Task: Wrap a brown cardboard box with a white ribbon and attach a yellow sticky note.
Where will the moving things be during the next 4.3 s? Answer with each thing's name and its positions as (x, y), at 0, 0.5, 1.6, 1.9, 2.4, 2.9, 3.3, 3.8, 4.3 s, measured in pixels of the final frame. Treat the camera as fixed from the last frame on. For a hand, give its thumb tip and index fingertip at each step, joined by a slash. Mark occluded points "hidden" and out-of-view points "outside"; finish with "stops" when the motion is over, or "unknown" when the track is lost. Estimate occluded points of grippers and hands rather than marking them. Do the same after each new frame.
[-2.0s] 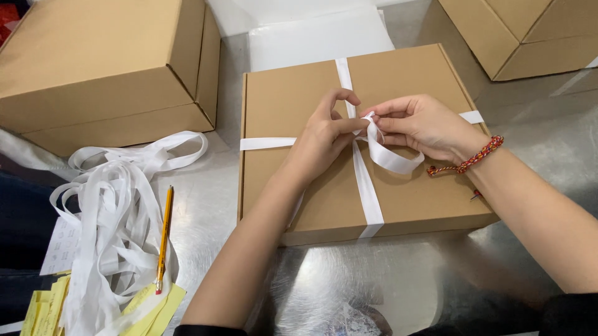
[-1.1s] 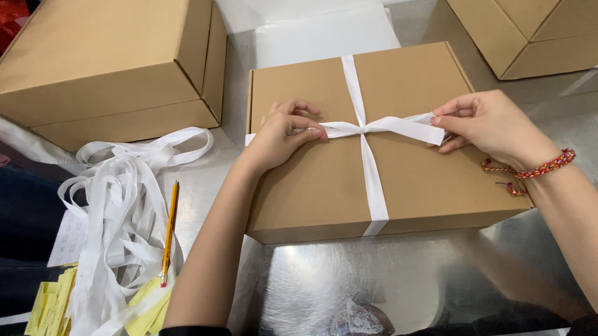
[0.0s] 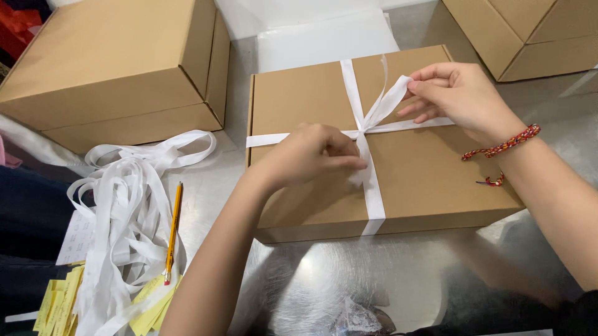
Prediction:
left hand: (357, 155)/(343, 162) (331, 134)/(335, 126) (368, 122)/(361, 124) (362, 118)/(358, 120) (358, 115)/(353, 121) (357, 107)/(353, 111) (324, 160)/(319, 141) (320, 134)/(317, 129) (323, 122)/(318, 114)
right hand: (413, 87)/(407, 86) (394, 101)/(384, 88) (388, 78)/(379, 74) (380, 123)/(371, 105) (377, 141)/(380, 142) (397, 153)/(414, 155) (377, 116)/(372, 114) (368, 129)/(354, 123) (367, 128)/(376, 131)

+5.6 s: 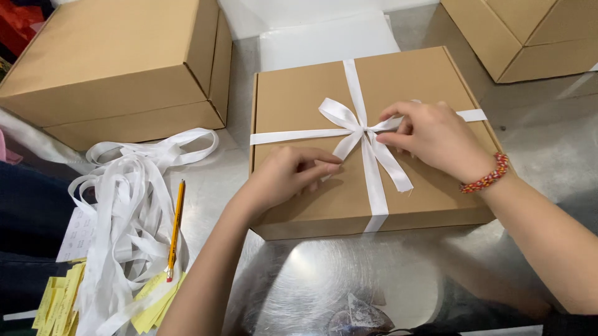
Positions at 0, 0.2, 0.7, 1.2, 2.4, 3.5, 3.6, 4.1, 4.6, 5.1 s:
white ribbon: (364, 131) (362, 135) (348, 141) stops
yellow pencil: (178, 232) (178, 232) (178, 232) (172, 233) (194, 246) (223, 219) (241, 167) (402, 53) (404, 67) (418, 62)
yellow sticky note: (158, 299) (158, 299) (158, 299) (158, 299) (161, 299) (121, 260) (145, 229) (337, 42) (342, 65) (341, 65)
left hand: (332, 172)/(337, 164) (325, 152)/(327, 154) (228, 152)/(229, 151) (122, 331)/(119, 323) outside/(127, 328) (93, 317)/(80, 307) (120, 286)/(105, 275) (298, 52)/(314, 26) (335, 82)/(328, 51) (330, 77)/(323, 57)
right hand: (385, 138)/(384, 125) (395, 161)/(389, 129) (332, 180)/(318, 151) (164, 252)/(149, 258) (157, 293)/(143, 292) (141, 281)/(111, 258) (164, 224)/(143, 183) (359, 56)/outside (362, 70)/(354, 47) (368, 67)/(366, 47)

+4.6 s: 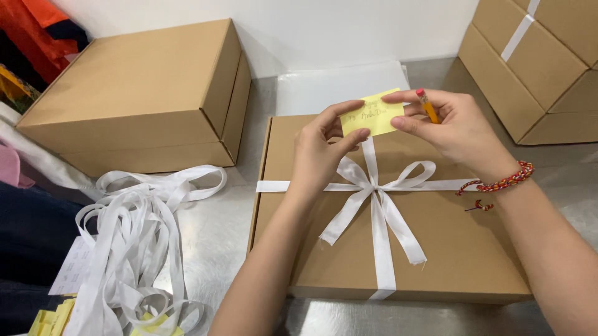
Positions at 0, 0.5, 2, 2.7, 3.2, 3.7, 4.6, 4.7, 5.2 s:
yellow pencil: (435, 119) (450, 116) (443, 126) (436, 126) (437, 124) (437, 124) (437, 124) (435, 123) (427, 126)
yellow sticky note: (372, 114) (371, 114) (378, 131) (382, 135) (380, 134) (380, 134) (381, 135) (380, 135) (388, 144)
left hand: (367, 136)/(361, 105) (362, 130)/(355, 109) (369, 132)/(374, 139) (365, 135)/(366, 126) (363, 135)/(364, 126) (364, 137)/(364, 125) (365, 135)/(365, 126) (364, 135)/(365, 127) (376, 142)/(376, 136)
right hand: (394, 126)/(387, 103) (402, 123)/(400, 103) (396, 116)/(396, 107) (395, 127)/(398, 126) (395, 127)/(397, 123) (395, 130)/(397, 125) (400, 119)/(404, 126) (399, 117)/(402, 126) (388, 135)/(395, 137)

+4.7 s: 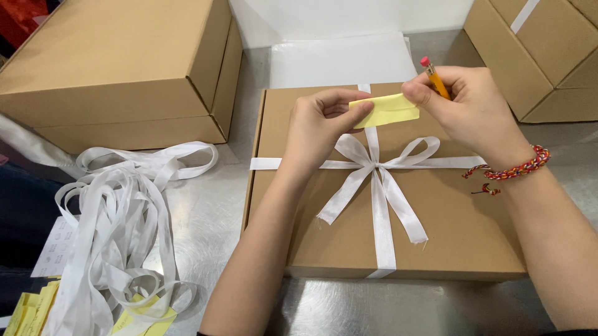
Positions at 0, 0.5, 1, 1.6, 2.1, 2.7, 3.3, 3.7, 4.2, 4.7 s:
yellow pencil: (446, 96) (436, 100) (440, 99) (458, 88) (467, 100) (486, 57) (443, 72) (461, 75) (472, 57) (477, 59)
yellow sticky note: (384, 110) (392, 120) (397, 122) (401, 112) (411, 111) (414, 109) (407, 107) (409, 110) stops
left hand: (369, 108)/(369, 100) (381, 117)/(381, 110) (383, 115)/(381, 118) (385, 107)/(378, 113) (398, 117)/(386, 102) (395, 142)/(389, 128) (399, 141)/(396, 114) (397, 142)/(390, 118) (394, 141)/(394, 118) (392, 142)/(393, 119)
right hand: (405, 90)/(408, 101) (393, 110)/(400, 113) (394, 114)/(404, 115) (413, 100)/(429, 103) (424, 105)/(430, 99) (451, 50)/(470, 69) (504, 42)/(428, 59) (437, 58)/(416, 62) (414, 100)/(411, 95) (415, 103)/(406, 98)

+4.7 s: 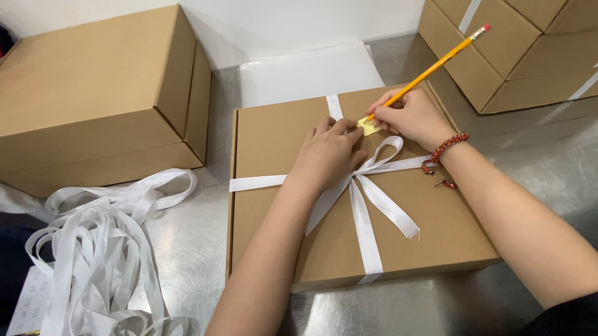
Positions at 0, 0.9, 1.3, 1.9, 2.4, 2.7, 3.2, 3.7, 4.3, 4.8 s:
yellow pencil: (428, 73) (427, 67) (430, 68) (432, 65) (442, 65) (442, 62) (444, 63) (447, 61) (451, 57) (452, 57)
right hand: (378, 116)/(369, 112) (380, 115)/(373, 111) (380, 113)/(375, 111) (382, 109)/(377, 108) (390, 107)/(382, 104) (391, 107)/(385, 107) (392, 106)/(387, 105) (395, 102)/(390, 102) (399, 103)/(393, 105) (402, 100)/(397, 101)

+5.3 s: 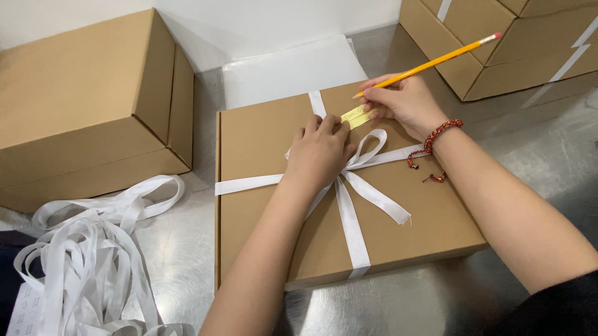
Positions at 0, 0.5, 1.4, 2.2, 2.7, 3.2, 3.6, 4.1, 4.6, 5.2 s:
yellow pencil: (427, 66) (416, 70) (425, 66) (448, 75) (427, 69) (431, 70) (428, 70) (434, 65) (436, 63) (440, 63)
right hand: (367, 91)/(365, 88) (363, 118)/(360, 113) (369, 115)/(366, 112) (384, 95)/(381, 89) (374, 117)/(369, 112) (377, 114)/(370, 110) (376, 116)/(370, 111) (378, 112)/(373, 108) (378, 111)/(375, 108) (385, 109)/(381, 107)

